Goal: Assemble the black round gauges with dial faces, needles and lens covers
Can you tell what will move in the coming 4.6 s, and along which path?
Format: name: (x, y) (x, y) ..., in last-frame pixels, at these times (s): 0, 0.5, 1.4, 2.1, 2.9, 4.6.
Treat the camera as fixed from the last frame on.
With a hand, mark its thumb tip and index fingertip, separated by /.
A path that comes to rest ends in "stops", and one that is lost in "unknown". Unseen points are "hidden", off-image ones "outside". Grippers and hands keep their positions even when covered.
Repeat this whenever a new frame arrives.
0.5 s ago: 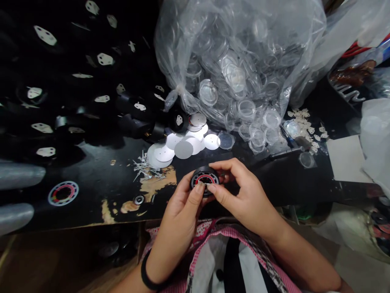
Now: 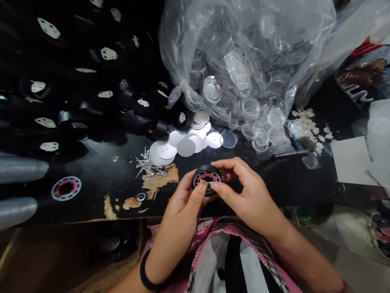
red and black ring dial face: (207, 181) (205, 177) (209, 181) (213, 175) hidden hidden
left hand: (204, 178)/(208, 171) (204, 174)/(209, 173) (219, 183)/(217, 175) (218, 181)/(212, 169) (220, 186)/(215, 179) unknown
right hand: (213, 184)/(212, 167) (226, 177)/(218, 175) (228, 177)/(220, 174) (216, 178)/(218, 182) (208, 179)/(210, 177) (331, 164)/(327, 162)

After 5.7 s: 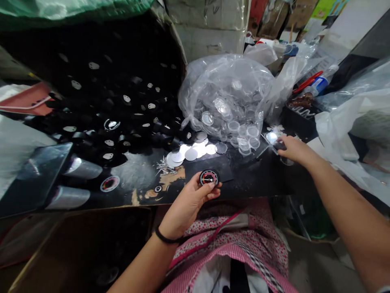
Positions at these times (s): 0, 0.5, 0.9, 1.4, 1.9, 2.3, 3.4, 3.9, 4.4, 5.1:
black round gauge housing: (209, 179) (234, 202) (240, 208) (240, 213) (233, 210) (225, 194) hidden hidden (208, 152) (191, 161)
red and black ring dial face: (209, 179) (234, 202) (240, 208) (240, 213) (231, 203) (225, 196) hidden hidden hidden hidden
white gauge needle: (208, 180) (234, 202) (240, 209) (240, 213) (232, 205) (226, 199) hidden hidden hidden hidden
short dark-handled screwdriver: (278, 146) (292, 137) (324, 165) (297, 177) (256, 168) stops
left hand: (219, 181)/(214, 179) (244, 207)/(238, 200) (249, 214)/(246, 205) (250, 219)/(248, 209) (233, 216)/(237, 200) (231, 202)/(225, 187) unknown
right hand: (279, 151)/(277, 142) (289, 143)/(287, 134) (310, 164)/(318, 154) (285, 176)/(293, 172) (252, 170)/(259, 165) (263, 172)/(261, 168) unknown

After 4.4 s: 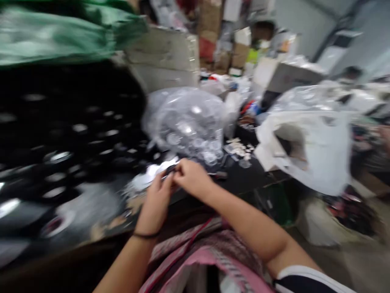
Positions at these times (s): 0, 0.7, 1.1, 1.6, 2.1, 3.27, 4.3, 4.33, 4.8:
black round gauge housing: (171, 170) (155, 181) (144, 185) (138, 183) (161, 189) (168, 179) (175, 181) (177, 181) (173, 181)
red and black ring dial face: hidden hidden hidden hidden (163, 190) (168, 179) (175, 181) stops
left hand: (180, 169)/(181, 165) (159, 178)/(163, 177) (152, 178)/(155, 176) (141, 178)/(147, 176) (160, 186)/(160, 181) (107, 216)/(103, 199) (89, 234)/(91, 234) (84, 236)/(86, 236) (43, 235)/(49, 233)
right hand: (175, 175)/(174, 176) (161, 181)/(161, 182) (151, 183)/(149, 183) (132, 183)/(125, 182) (165, 181)/(171, 178) (168, 182)/(172, 183) (174, 188)/(173, 173) (173, 188)/(174, 173) (169, 187)/(174, 172)

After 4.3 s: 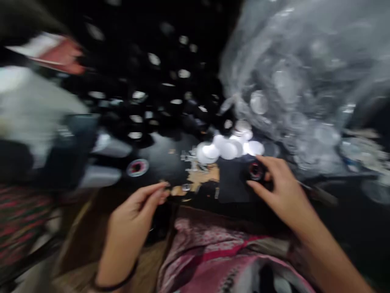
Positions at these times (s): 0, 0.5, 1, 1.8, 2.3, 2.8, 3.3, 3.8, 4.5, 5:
black round gauge housing: (255, 171) (254, 172) (258, 185) outside outside (330, 258) (341, 263) (281, 188) (263, 169) (260, 187)
red and black ring dial face: (255, 171) (254, 173) (258, 185) outside outside (330, 258) (341, 263) (297, 210) (263, 169) (260, 187)
long thin blue-handled screwdriver: hidden hidden hidden hidden hidden hidden hidden hidden (362, 164) (360, 242)
left hand: (160, 190)/(162, 186) (135, 171)/(140, 168) (188, 177)/(189, 161) outside/(355, 282) outside/(362, 284) (343, 271)/(319, 240) (351, 275)/(321, 235) (280, 203)/(295, 191) (264, 168)/(260, 153) (257, 191)/(254, 168)
right hand: (249, 179)/(253, 157) (248, 180)/(256, 156) (254, 197)/(259, 163) outside outside/(363, 264) outside/(349, 265) outside/(381, 274) (285, 196)/(280, 175) (356, 169)/(366, 177) outside/(373, 246)

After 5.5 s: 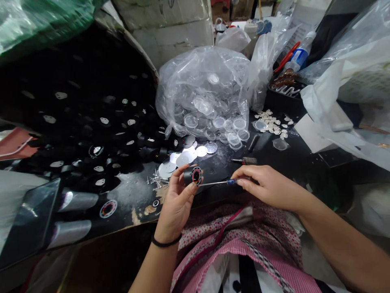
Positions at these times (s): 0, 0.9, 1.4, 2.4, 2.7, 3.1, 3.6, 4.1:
black round gauge housing: (193, 176) (187, 196) (189, 196) (218, 183) (215, 184) (212, 177) (200, 164) (202, 166)
red and black ring dial face: (197, 176) (186, 197) (189, 198) (218, 184) (217, 183) (226, 171) (237, 172) (280, 179)
long thin blue-handled screwdriver: (227, 182) (243, 184) (242, 187) (230, 176) (228, 175) (236, 158) (255, 156) (301, 165)
left hand: (195, 180)/(185, 166) (174, 203)/(181, 172) (180, 202)/(184, 173) (211, 178)/(215, 169) (209, 177)/(210, 168) (205, 171)/(213, 168) (202, 163)/(200, 157) (282, 174)/(271, 182)
right hand: (238, 181)/(231, 184) (254, 186)/(240, 183) (253, 187)/(238, 185) (225, 185)/(228, 185) (228, 183)/(220, 174) (229, 166)/(235, 170) (242, 164)/(252, 175) (290, 183)/(287, 185)

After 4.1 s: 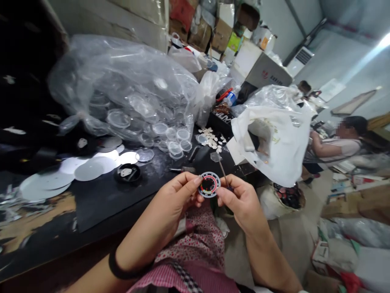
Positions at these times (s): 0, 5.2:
red and black ring dial face: (209, 185) outside
left hand: (209, 179)/(202, 189) outside
right hand: (215, 187)/(214, 190) (124, 202)/(115, 202)

